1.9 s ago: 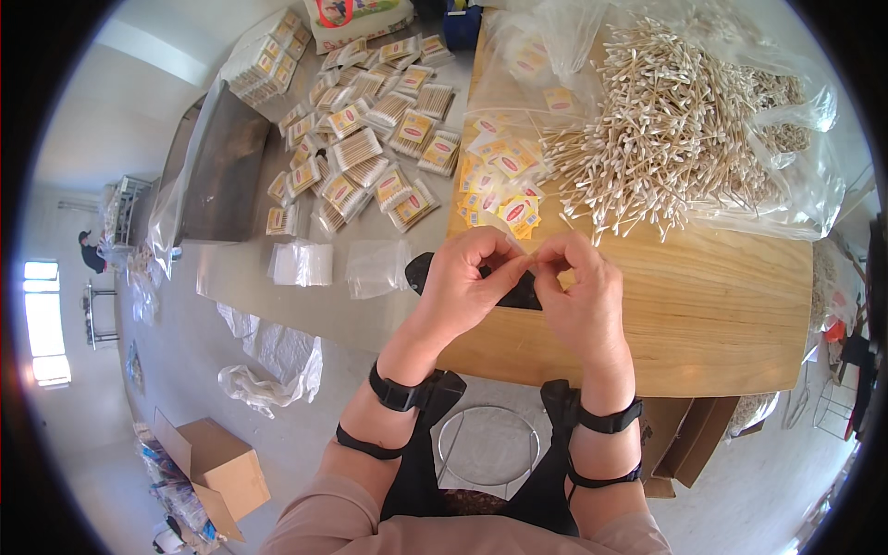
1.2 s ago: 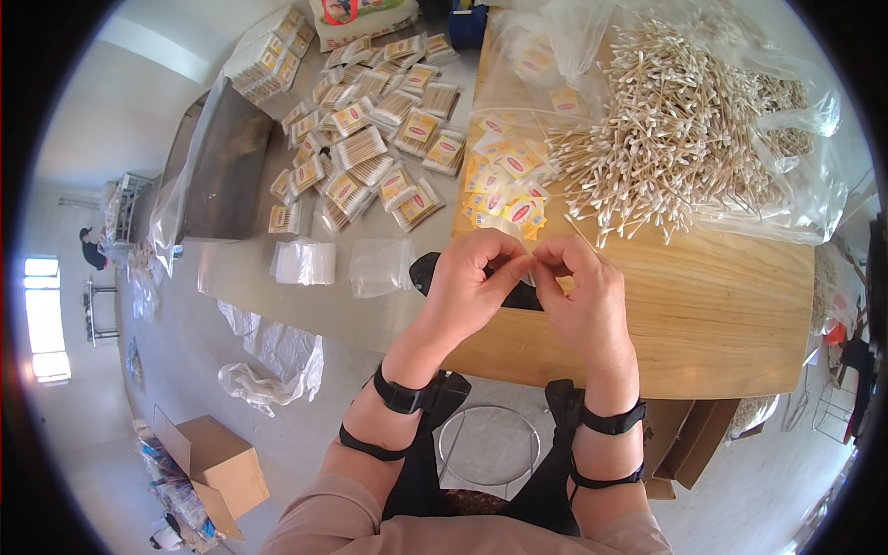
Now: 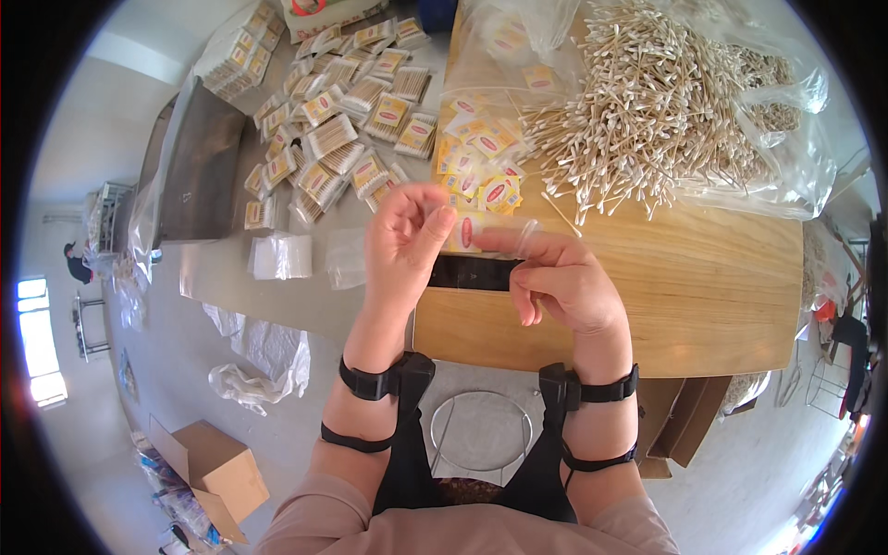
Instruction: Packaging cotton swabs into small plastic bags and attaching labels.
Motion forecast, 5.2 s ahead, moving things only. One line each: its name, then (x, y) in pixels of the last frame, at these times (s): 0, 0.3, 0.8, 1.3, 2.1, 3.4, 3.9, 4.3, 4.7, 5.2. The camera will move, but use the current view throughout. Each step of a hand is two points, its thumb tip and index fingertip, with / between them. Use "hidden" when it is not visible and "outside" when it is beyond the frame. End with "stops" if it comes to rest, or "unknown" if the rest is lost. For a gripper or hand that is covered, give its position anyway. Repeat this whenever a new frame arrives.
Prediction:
small clear plastic bag: (475, 233) (371, 218) (359, 256) stops
yellow paper label: (466, 232) (502, 199) (515, 201) (515, 201) hidden hidden hidden hidden hidden hidden
small clear plastic bag: hidden hidden hidden (505, 158) (549, 198) (507, 225) (503, 234) (503, 235) (505, 236) (492, 224)
yellow paper label: hidden hidden hidden hidden (529, 196) (499, 220) (500, 224) (500, 226) (502, 226) (492, 221)
left hand: (443, 201)/(433, 199) (332, 186)/(342, 205) (342, 231)/(331, 212) (504, 166)/(496, 144) (526, 236)/(537, 215) (498, 240)/(489, 238) stops
right hand: (521, 278)/(481, 233) (536, 247)/(505, 215) (542, 232)/(531, 200) (548, 224)/(536, 201) (538, 212)/(533, 189) (521, 242)/(514, 218) (514, 244)/(522, 226) (512, 247)/(521, 226) (518, 244)/(521, 231) (529, 249)/(510, 232)

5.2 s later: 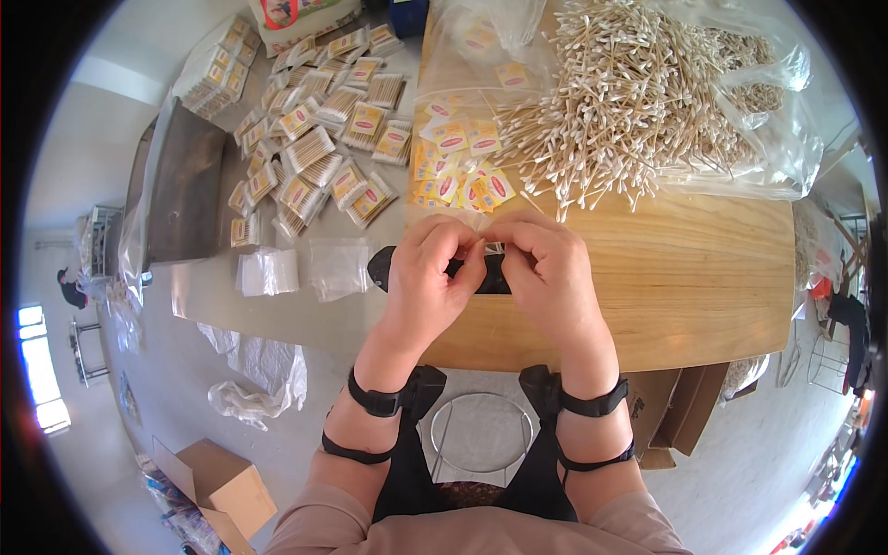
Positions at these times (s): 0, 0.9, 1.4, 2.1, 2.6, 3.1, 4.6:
small clear plastic bag: (469, 229) (449, 238) (344, 261) (342, 265) stops
yellow paper label: (472, 225) (467, 232) (530, 216) (497, 187) hidden hidden hidden
small clear plastic bag: hidden hidden hidden (458, 149) (448, 140) (475, 195) (454, 218)
yellow label with white back: hidden hidden hidden hidden (459, 141) (464, 192) (446, 215)
left hand: (478, 246)/(469, 245) (422, 250)/(428, 188) (340, 282)/(344, 233) (465, 186)/(468, 151) (420, 144)/(428, 141) (459, 225)/(451, 216) (483, 265)/(480, 258)
right hand: (511, 251)/(491, 235) (517, 254)/(491, 238) (536, 212)/(538, 197) (531, 216)/(523, 197) (528, 203)/(535, 171) (514, 228)/(509, 199) (496, 273)/(460, 244)

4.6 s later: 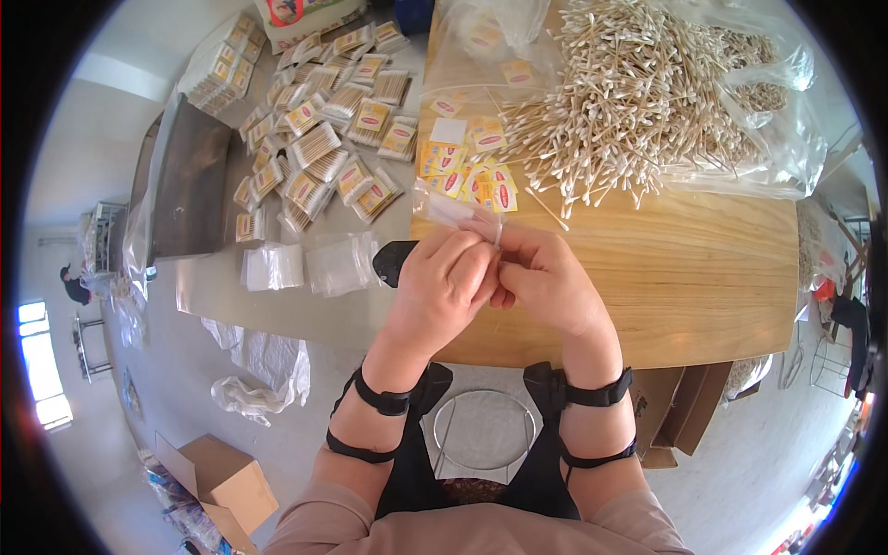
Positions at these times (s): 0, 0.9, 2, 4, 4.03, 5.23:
small clear plastic bag: (457, 214) (290, 234) (342, 265) stops
yellow label with white back: (450, 211) (523, 193) (483, 136) hidden hidden hidden
small clear plastic bag: hidden hidden hidden (485, 131) (485, 131) (455, 200)
left hand: (486, 261)/(483, 253) (293, 210)/(283, 222) (454, 182)/(444, 174) (491, 140)/(482, 133) (489, 138)/(482, 131) (456, 223)/(463, 224)
right hand: (499, 269)/(463, 240) (532, 209)/(539, 200) (527, 213)/(529, 209) (565, 205)/(570, 202) (565, 205)/(570, 201) (489, 256)/(479, 204)

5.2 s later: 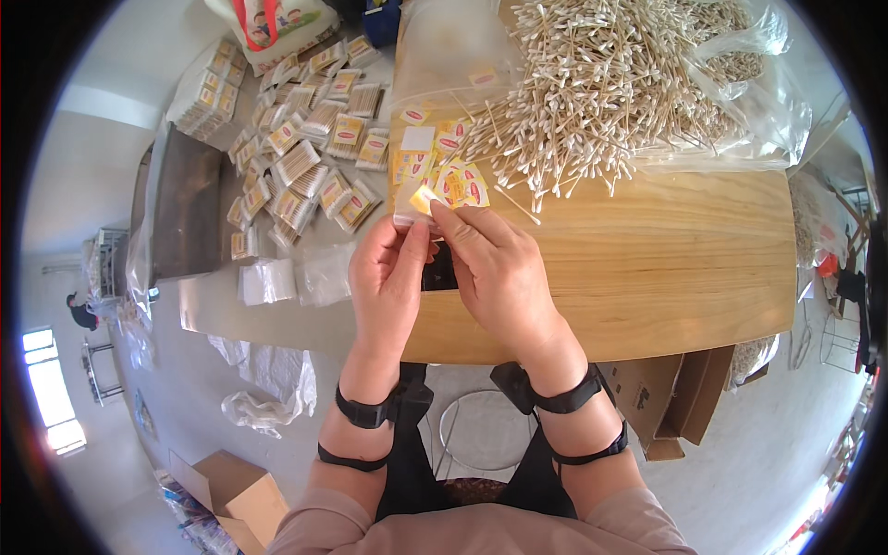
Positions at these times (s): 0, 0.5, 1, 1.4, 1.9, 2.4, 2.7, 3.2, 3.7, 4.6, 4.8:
small clear plastic bag: (419, 205) (430, 196) (433, 205) (427, 211) (415, 202) (403, 193) (398, 221) (403, 223) (400, 226) (407, 238) (407, 238)
yellow label with white back: (426, 201) (442, 188) (443, 202) (424, 206) (407, 203) (388, 191) (383, 221) (390, 226) (386, 229) (394, 238) (394, 239)
left hand: (421, 227)/(429, 227) (413, 231)/(428, 231) (430, 237)/(434, 239) (437, 241)/(429, 241) (450, 249)/(444, 242) (416, 235)/(399, 216) (371, 211)/(369, 196) (364, 208)/(379, 211) (362, 209)/(371, 219) (365, 211)/(379, 214) (366, 213)/(379, 215)
right hand: (459, 256)/(441, 207) (452, 253)/(439, 214) (451, 250)/(438, 215) (469, 243)/(457, 232) (473, 258)/(442, 221) (460, 281)/(439, 186) (452, 282)/(425, 219) (451, 275)/(425, 231) (449, 285)/(420, 226) (442, 281)/(413, 251) (442, 279)/(412, 258)

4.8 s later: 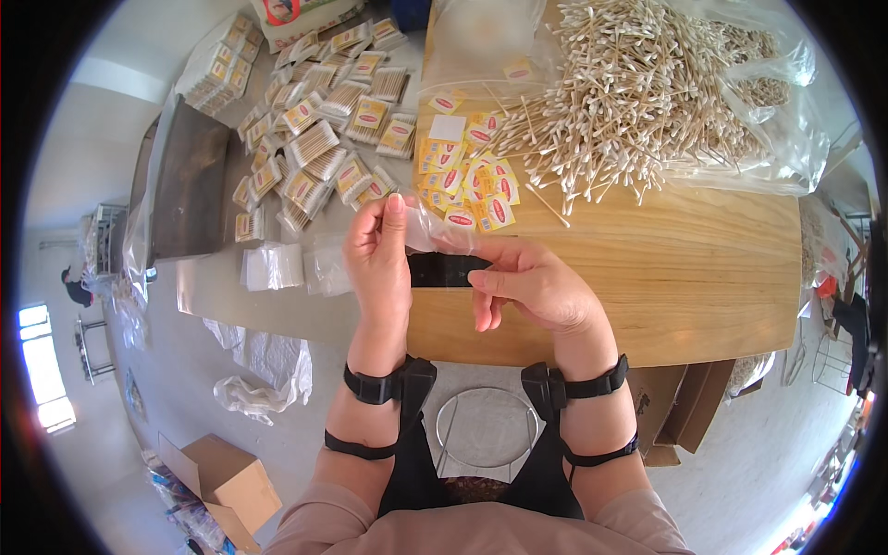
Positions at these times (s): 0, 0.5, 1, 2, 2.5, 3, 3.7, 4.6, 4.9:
small clear plastic bag: (434, 230) (437, 238) (437, 236) (436, 234) (439, 229) (428, 228) (432, 229) (343, 254) (342, 260)
yellow label with white back: (420, 230) (423, 238) (424, 236) (423, 236) (428, 230) (425, 232) (427, 231) (517, 213) (512, 214)
left hand: (392, 200)/(405, 203) (377, 199)/(394, 205) (385, 199)/(404, 209) (393, 203)/(400, 221) (396, 202)/(403, 215) (397, 202)/(402, 213) (396, 201)/(403, 209) (313, 236)/(304, 235) (364, 239)/(349, 209)
right hand: (471, 277)/(438, 252) (480, 269)/(448, 247) (472, 270)/(441, 249) (470, 274)/(438, 243) (476, 261)/(447, 233) (475, 273)/(446, 235) (479, 264)/(450, 240) (528, 206)/(543, 188) (521, 208)/(535, 190)

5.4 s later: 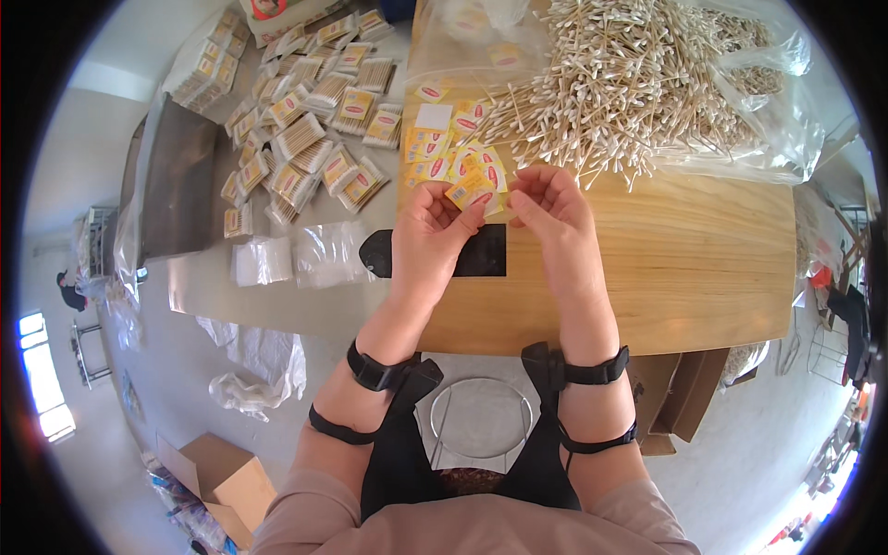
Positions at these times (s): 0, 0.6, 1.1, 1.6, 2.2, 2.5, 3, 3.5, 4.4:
yellow label with white back: (470, 196) (459, 208) (472, 210) (471, 219) (477, 243) (475, 245) (468, 246) (469, 248) (460, 242)
yellow paper label: (493, 204) (507, 212) (493, 205) (482, 218) hidden hidden hidden hidden hidden
yellow paper label: hidden hidden hidden hidden (500, 186) (497, 190) (495, 191) (494, 206) (471, 246)
left hand: (481, 208)/(466, 192) (469, 219)/(455, 188) (479, 222)/(468, 196) (474, 225)/(462, 201) (460, 242)/(455, 235) (459, 245)/(455, 237) (449, 245)/(450, 241) (448, 245)/(448, 238) (453, 248)/(447, 228)
right hand: (513, 189)/(519, 180) (520, 205)/(520, 199) (505, 214)/(505, 193) (493, 224)/(499, 208) (509, 203)/(507, 172) (509, 207)/(512, 178) (503, 211)/(509, 181) (498, 218)/(507, 187) (488, 242)/(481, 221)

